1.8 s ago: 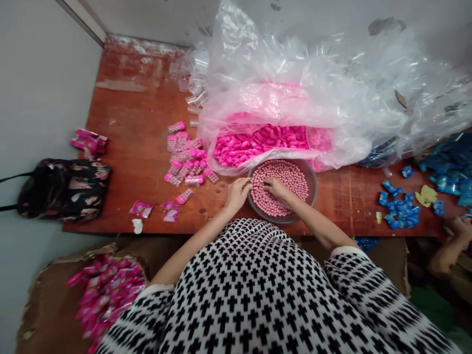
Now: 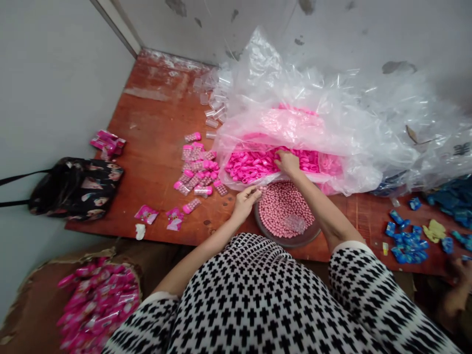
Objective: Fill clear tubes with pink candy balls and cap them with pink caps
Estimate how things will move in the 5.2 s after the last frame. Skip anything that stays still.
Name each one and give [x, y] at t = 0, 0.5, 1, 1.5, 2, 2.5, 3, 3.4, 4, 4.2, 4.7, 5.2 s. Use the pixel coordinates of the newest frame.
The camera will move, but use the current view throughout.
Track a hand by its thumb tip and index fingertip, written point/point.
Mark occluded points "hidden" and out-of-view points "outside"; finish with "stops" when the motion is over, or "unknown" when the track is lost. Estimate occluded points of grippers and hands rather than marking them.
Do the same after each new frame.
clear plastic tube: [257, 190] [269, 182] [265, 197] [264, 190] [266, 198] [229, 190] [169, 166] stops
pink cap: [279, 160] [281, 181] [271, 196] [272, 191] [273, 199] [235, 189] [166, 160] stops
candy tube with pink cap: hidden hidden hidden hidden hidden hidden [207, 166] [209, 169] [223, 199] [233, 207] [241, 207] [206, 177]
left hand: [261, 191]/[262, 187] [269, 194]/[269, 188] [271, 204]/[274, 199] [266, 197]/[269, 189] [272, 205]/[275, 200] [229, 195]/[231, 189] [171, 179]/[172, 173] [198, 177]/[197, 164] [224, 202]/[231, 192] [232, 210]/[240, 199] [240, 208]/[245, 200] [210, 184]/[208, 176]
right hand: [278, 160]/[277, 155] [281, 190]/[275, 176] [282, 207]/[270, 195] [281, 203]/[278, 186] [277, 203]/[271, 205] [235, 190]/[229, 192] [209, 172]/[213, 164] [213, 172]/[215, 169] [224, 197]/[223, 192] [231, 205]/[229, 203] [243, 204]/[237, 199] [252, 219]/[249, 219]

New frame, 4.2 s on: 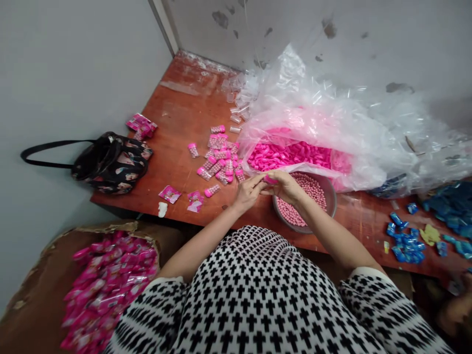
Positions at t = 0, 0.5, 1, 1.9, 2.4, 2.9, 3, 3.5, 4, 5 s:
candy tube with pink cap: [267, 180] [271, 182] [237, 159] hidden hidden hidden hidden hidden hidden hidden
clear plastic tube: [314, 210] [314, 210] [314, 210] [311, 200] [285, 193] [296, 196] [299, 195] [304, 196] [292, 185] [315, 173]
left hand: [265, 183]/[271, 175] [269, 184]/[273, 178] [240, 164]/[238, 159] [304, 201]/[305, 199] [285, 194]/[284, 191] [292, 199]/[294, 192] [295, 196]/[297, 192] [299, 199]/[301, 196] [292, 190]/[291, 186] [309, 178]/[305, 176]
right hand: [268, 175]/[264, 176] [276, 177]/[270, 174] [276, 198]/[272, 198] [310, 202]/[307, 199] [307, 195]/[303, 197] [298, 200]/[294, 198] [300, 200]/[296, 195] [304, 202]/[300, 199] [326, 154]/[323, 153] [324, 181]/[325, 173]

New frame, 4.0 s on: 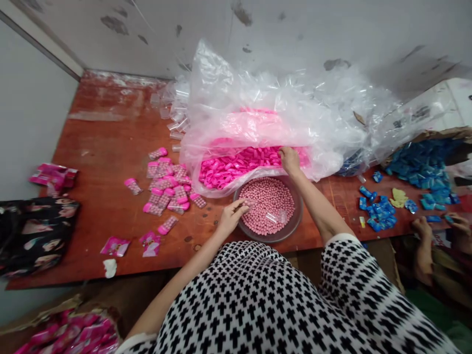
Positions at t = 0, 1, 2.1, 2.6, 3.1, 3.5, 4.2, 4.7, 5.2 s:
clear plastic tube: [244, 204] [254, 193] [251, 212] [253, 223] [256, 225] [245, 214] [243, 216] hidden hidden
pink cap: hidden [274, 186] [258, 205] [261, 216] [262, 218] [254, 206] [250, 208] hidden hidden
left hand: [248, 207]/[249, 200] [253, 196]/[254, 191] [254, 211]/[258, 203] [260, 222]/[263, 217] [261, 223]/[264, 220] [250, 212]/[250, 203] [248, 212]/[250, 206] [211, 199]/[212, 193] [267, 215]/[264, 213]
right hand: [281, 152]/[278, 151] [273, 192]/[274, 182] [260, 212]/[256, 201] [262, 222]/[259, 217] [263, 223]/[260, 221] [272, 216]/[266, 203] [251, 203]/[245, 208] [274, 221]/[276, 215] [269, 218]/[269, 208]

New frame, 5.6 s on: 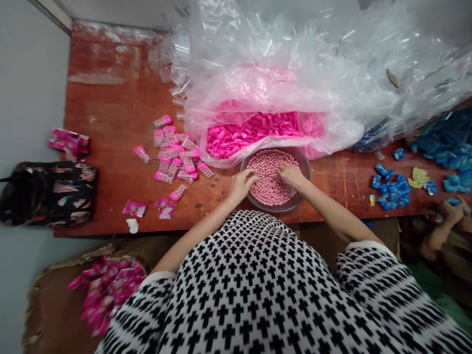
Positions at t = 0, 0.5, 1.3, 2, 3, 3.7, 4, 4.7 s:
clear plastic tube: [253, 174] [262, 181] [244, 173] [244, 177] [209, 189] [255, 172] [253, 166] [253, 154]
pink cap: hidden hidden hidden hidden hidden hidden [284, 126] [262, 150]
left hand: [259, 178]/[258, 174] [260, 183]/[262, 177] [243, 178]/[247, 172] [244, 183]/[248, 178] [208, 194]/[209, 184] [260, 175]/[259, 168] [257, 163]/[258, 161] [256, 151]/[255, 151]
right hand: [276, 176]/[275, 176] [265, 185]/[264, 181] [256, 185]/[258, 181] [263, 181]/[266, 181] [238, 202]/[236, 201] [297, 132]/[294, 132] [282, 128]/[283, 123] [260, 157]/[259, 146]

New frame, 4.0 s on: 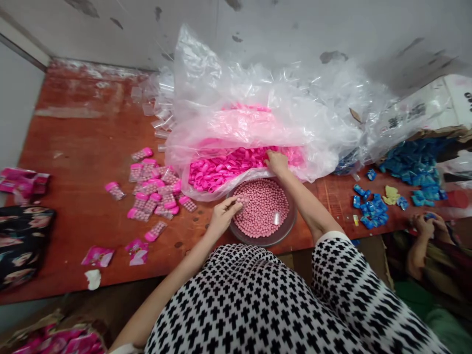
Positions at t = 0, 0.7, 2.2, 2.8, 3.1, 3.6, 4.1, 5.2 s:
clear plastic tube: [239, 203] [238, 193] [247, 214] [246, 218] [245, 220] [148, 191] hidden hidden
pink cap: [268, 157] [247, 189] [254, 212] [253, 217] [252, 220] [158, 186] hidden hidden
clear plastic tube: [277, 219] hidden hidden hidden hidden [278, 215] [266, 218] [253, 215]
left hand: [243, 203]/[244, 197] [241, 193]/[240, 190] [254, 218]/[255, 214] [250, 222]/[254, 215] [248, 221]/[253, 216] [158, 194]/[157, 183] [261, 223]/[262, 219] [251, 220]/[253, 211]
right hand: [267, 160]/[267, 154] [246, 196]/[244, 185] [254, 217]/[254, 216] [257, 218]/[252, 210] [249, 219]/[246, 219] [276, 218]/[274, 216] [269, 223]/[268, 217] [256, 222]/[256, 214]

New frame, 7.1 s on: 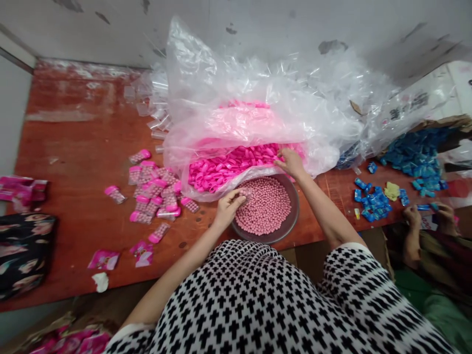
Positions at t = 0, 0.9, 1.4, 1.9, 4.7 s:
clear plastic tube: [243, 194] [252, 206] [252, 210] [247, 204] hidden
left hand: [247, 197]/[247, 190] [254, 210]/[256, 202] [256, 215]/[260, 210] [250, 207]/[250, 198] unknown
right hand: [275, 161]/[277, 159] [261, 211]/[258, 202] [260, 217]/[251, 203] [249, 217]/[251, 188] [224, 71]/[224, 59]

